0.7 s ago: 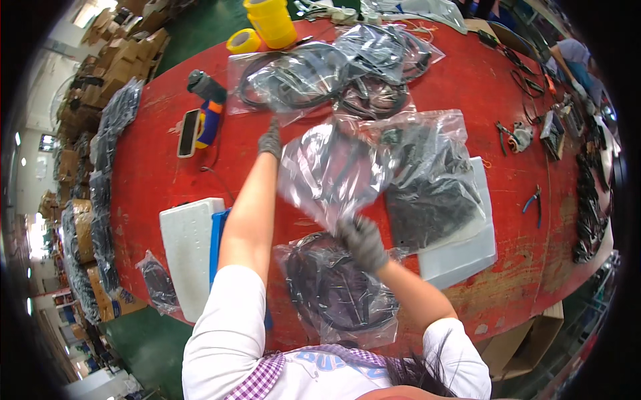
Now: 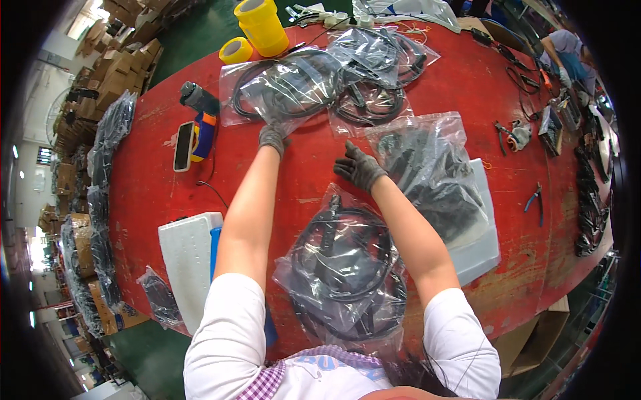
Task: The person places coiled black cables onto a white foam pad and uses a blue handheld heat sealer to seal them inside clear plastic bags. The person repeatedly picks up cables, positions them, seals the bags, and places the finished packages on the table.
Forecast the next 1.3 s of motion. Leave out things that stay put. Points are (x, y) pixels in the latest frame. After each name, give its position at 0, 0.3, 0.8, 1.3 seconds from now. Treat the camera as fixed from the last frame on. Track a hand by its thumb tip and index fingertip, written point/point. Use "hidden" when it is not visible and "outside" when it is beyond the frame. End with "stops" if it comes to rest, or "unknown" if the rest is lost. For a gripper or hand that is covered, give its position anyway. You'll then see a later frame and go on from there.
bagged coiled black cable: (295, 87) (296, 90) (320, 253) (305, 257)
bagged coiled black cable: (370, 102) (369, 104) (375, 104) (348, 232)
left hand: (278, 113)/(281, 122) (283, 126)/(282, 127) (349, 335)/(361, 319) (256, 183)/(239, 176)
right hand: (349, 143)/(345, 151) (341, 126)/(336, 133) (365, 120)/(366, 132) (365, 263)/(359, 269)

